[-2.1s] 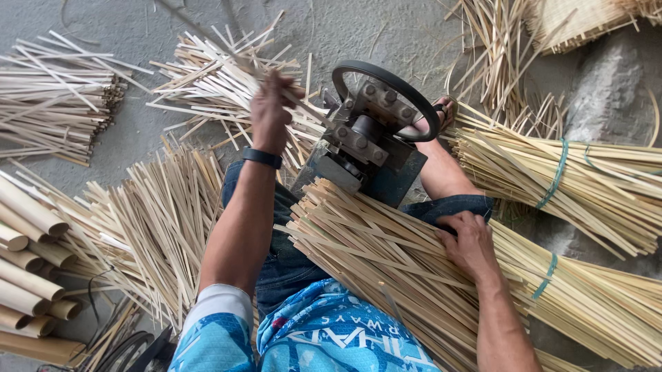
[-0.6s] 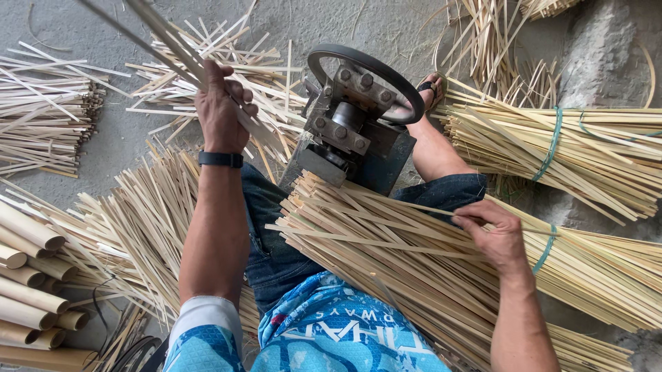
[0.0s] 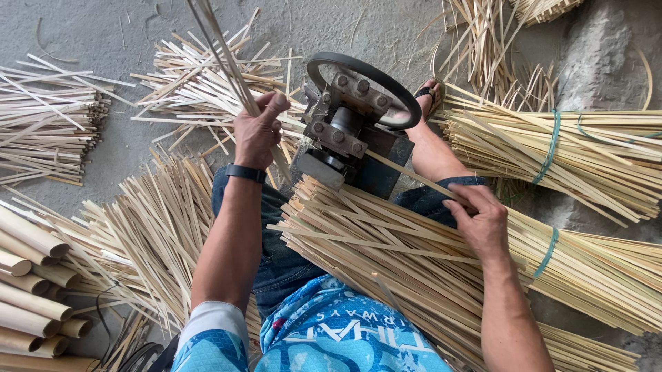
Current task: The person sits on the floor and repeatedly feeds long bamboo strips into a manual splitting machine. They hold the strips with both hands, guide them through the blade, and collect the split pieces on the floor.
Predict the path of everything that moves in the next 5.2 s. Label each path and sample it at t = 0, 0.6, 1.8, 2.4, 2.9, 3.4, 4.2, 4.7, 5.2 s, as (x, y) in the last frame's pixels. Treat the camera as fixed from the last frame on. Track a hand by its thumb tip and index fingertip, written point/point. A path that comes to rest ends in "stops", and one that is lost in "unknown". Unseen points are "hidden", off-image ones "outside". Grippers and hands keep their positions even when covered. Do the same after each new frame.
bunch of split bamboo strips: (243, 91) (216, 84) (202, 76) (254, 87) (203, 81) (251, 88) (208, 80) (255, 86) (240, 72)
long bamboo strip: (429, 183) (199, 64) hidden hidden hidden hidden hidden hidden hidden
long bamboo strip: hidden hidden (441, 187) (243, 77) hidden hidden hidden hidden hidden
long bamboo strip: hidden hidden hidden hidden (455, 220) (414, 173) hidden hidden hidden
long bamboo strip: hidden hidden hidden hidden hidden hidden (440, 188) (258, 86) (221, 54)
long bamboo strip: hidden hidden hidden hidden hidden hidden hidden (421, 215) (463, 200)
left hand: (280, 98)/(279, 96) (222, 68)/(241, 77) (203, 64)/(229, 77) (272, 82)/(284, 96) (208, 75)/(231, 85) (276, 90)/(283, 98) (219, 74)/(234, 86) (275, 80)/(287, 95) (256, 60)/(270, 74)
right hand: (445, 204)/(452, 191) (444, 230)/(446, 218) (456, 199)/(457, 197) (420, 225)/(423, 220) (461, 230)/(461, 220) (439, 204)/(449, 188) (456, 205)/(460, 196) (427, 221)/(429, 213) (465, 204)/(464, 200)

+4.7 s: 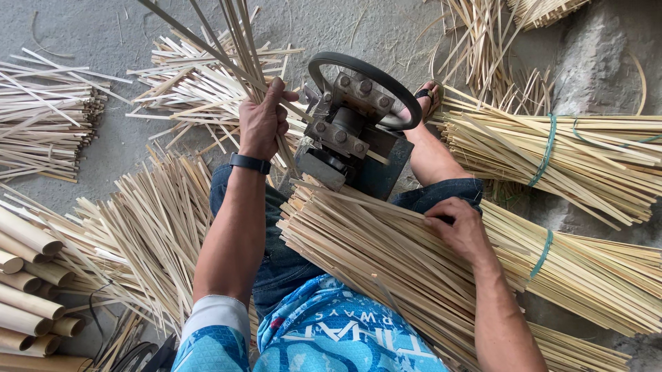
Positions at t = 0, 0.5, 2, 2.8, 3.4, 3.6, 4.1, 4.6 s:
bunch of split bamboo strips: (255, 85) (241, 70) (238, 84) (195, 73) (255, 82) (236, 74) (206, 78) (252, 81)
long bamboo strip: (259, 85) (222, 52) hidden hidden hidden hidden hidden hidden
long bamboo strip: (419, 216) (461, 202) hidden hidden hidden hidden hidden hidden
long bamboo strip: hidden hidden hidden (473, 205) (249, 81) (203, 55) hidden hidden
long bamboo strip: hidden hidden hidden hidden hidden hidden (473, 204) (306, 118)
left hand: (276, 79)/(287, 94) (257, 59)/(270, 73) (266, 89)/(269, 93) (205, 66)/(220, 79) (274, 80)/(286, 96) (248, 71)/(261, 84) (221, 75)/(231, 86) (275, 81)/(285, 96)
right hand: (425, 222)/(427, 214) (463, 205)/(462, 201) (449, 203)/(452, 198) (471, 211)/(474, 204) (421, 225)/(426, 216) (435, 226)/(436, 222) (493, 223)/(493, 217) (421, 221)/(426, 206)

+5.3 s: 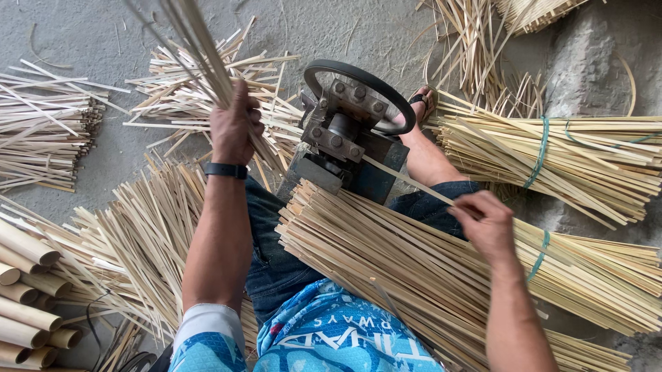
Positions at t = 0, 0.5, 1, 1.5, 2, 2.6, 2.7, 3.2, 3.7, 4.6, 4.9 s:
bunch of split bamboo strips: (220, 85) (251, 91) (208, 90) (245, 90) (236, 86) (231, 86) (236, 89) (250, 95) (227, 92) (243, 92) (213, 86)
long bamboo strip: (429, 191) (239, 83) hidden hidden hidden hidden hidden hidden hidden hidden hidden
long bamboo strip: hidden hidden (446, 222) (405, 177) (204, 65) hidden hidden hidden hidden hidden hidden
long bamboo strip: hidden hidden hidden hidden (430, 217) (444, 193) (443, 196) (314, 132) (188, 69) hidden hidden
long bamboo strip: hidden hidden hidden hidden hidden hidden hidden hidden hidden (422, 228) (468, 220)
left hand: (241, 84)/(246, 94) (273, 90)/(281, 98) (222, 80)/(230, 91) (272, 94)/(271, 98) (256, 78)/(269, 92) (258, 84)/(259, 85) (266, 90)/(264, 91) (270, 92)/(277, 101) (241, 86)/(248, 93) (262, 89)/(265, 94) (227, 83)/(235, 92)
right hand: (449, 209)/(454, 205) (418, 220)/(420, 217) (452, 228)/(452, 223) (437, 194)/(440, 190) (436, 220)/(434, 219) (436, 196)/(439, 186) (441, 197)/(444, 192) (418, 222)/(423, 213) (430, 227)/(431, 225) (423, 232)/(425, 226) (475, 225)/(475, 223)

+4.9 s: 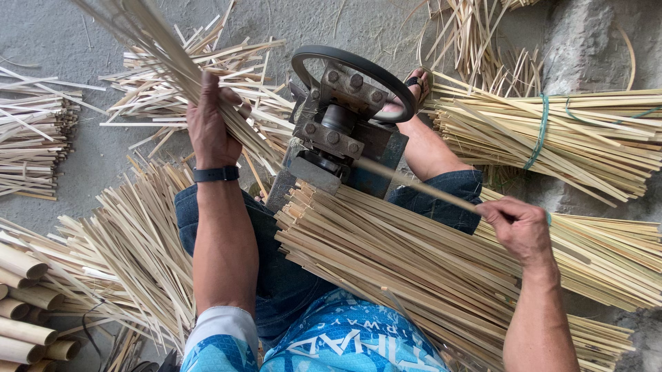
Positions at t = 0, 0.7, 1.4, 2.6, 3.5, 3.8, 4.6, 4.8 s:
bunch of split bamboo strips: (193, 81) (230, 85) (227, 85) (188, 81) (201, 78) (173, 83) (208, 84) (197, 83)
long bamboo strip: (471, 208) (207, 72) hidden hidden hidden hidden hidden hidden
long bamboo strip: hidden hidden hidden (457, 182) (168, 70) hidden hidden hidden
long bamboo strip: hidden hidden hidden hidden (447, 211) (461, 186) (170, 63) hidden
long bamboo strip: hidden hidden hidden hidden hidden hidden (461, 216) (462, 187)
left hand: (209, 76)/(218, 86) (253, 85)/(253, 85) (258, 89)/(248, 86) (195, 78)/(208, 71) (215, 77)/(226, 82) (183, 71)/(197, 87) (223, 78)/(233, 83) (212, 77)/(220, 83)
right hand: (478, 212)/(478, 211) (423, 221)/(424, 213) (455, 197)/(459, 190) (438, 182)/(438, 170) (448, 217)/(447, 210) (468, 190)/(468, 185) (466, 216)/(466, 214) (490, 200)/(494, 199)

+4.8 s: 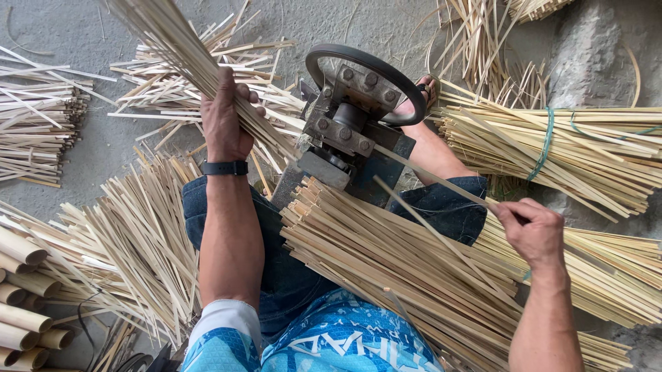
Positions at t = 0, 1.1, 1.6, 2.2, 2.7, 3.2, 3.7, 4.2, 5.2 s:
bunch of split bamboo strips: (210, 76) (217, 79) (244, 85) (226, 79) (246, 80) (239, 69) (160, 65) (241, 69) (135, 209)
long bamboo strip: hidden (406, 168) (217, 57) hidden hidden hidden hidden hidden hidden
long bamboo strip: hidden hidden hidden (431, 180) (225, 62) hidden hidden hidden hidden
long bamboo strip: hidden hidden hidden hidden (438, 226) (476, 193) (420, 171) (227, 55) hidden
left hand: (225, 71)/(232, 78) (241, 71)/(242, 78) (272, 81)/(266, 77) (252, 75)/(247, 73) (273, 82)/(267, 75) (264, 62)/(263, 62) (182, 53)/(178, 54) (274, 70)/(269, 68) (168, 123)/(107, 155)
right hand: (492, 208)/(497, 208) (420, 179)/(418, 174) (414, 230)/(417, 225) (444, 192)/(441, 184) (428, 224)/(429, 221) (492, 198)/(495, 198) (448, 183)/(450, 179) (421, 212)/(422, 204) (420, 217)/(424, 215)

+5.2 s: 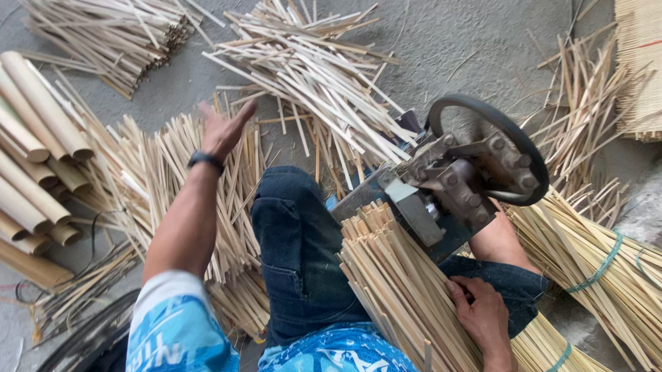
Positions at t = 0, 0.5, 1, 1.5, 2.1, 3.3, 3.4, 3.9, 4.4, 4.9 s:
loose bunch of pale bamboo offcuts: (305, 70) (308, 64) (307, 53) (318, 14) (324, 33) stops
few thin bamboo offcuts: hidden hidden hidden hidden hidden (310, 94) (318, 46) (352, 35) stops
long bamboo strip: hidden hidden hidden hidden hidden hidden hidden (450, 286) (499, 280) (376, 115)
left hand: (264, 94)/(192, 96) (356, 90)/(348, 106) (346, 76)/(352, 78) (374, 10)/(369, 26) (372, 67)/(361, 89) (323, 83)/(324, 93) (333, 35)/(335, 51) (346, 132)/(353, 130) (337, 122)/(343, 123) (391, 96)/(395, 104)
right hand: (449, 284)/(452, 282) (447, 299)/(455, 297) (444, 304)/(454, 299) (435, 296)/(454, 306) (444, 292)/(451, 290) (443, 299)/(449, 296) (445, 294)/(450, 290) (451, 285)/(455, 279) (507, 292)/(510, 284) (444, 279)/(452, 272)

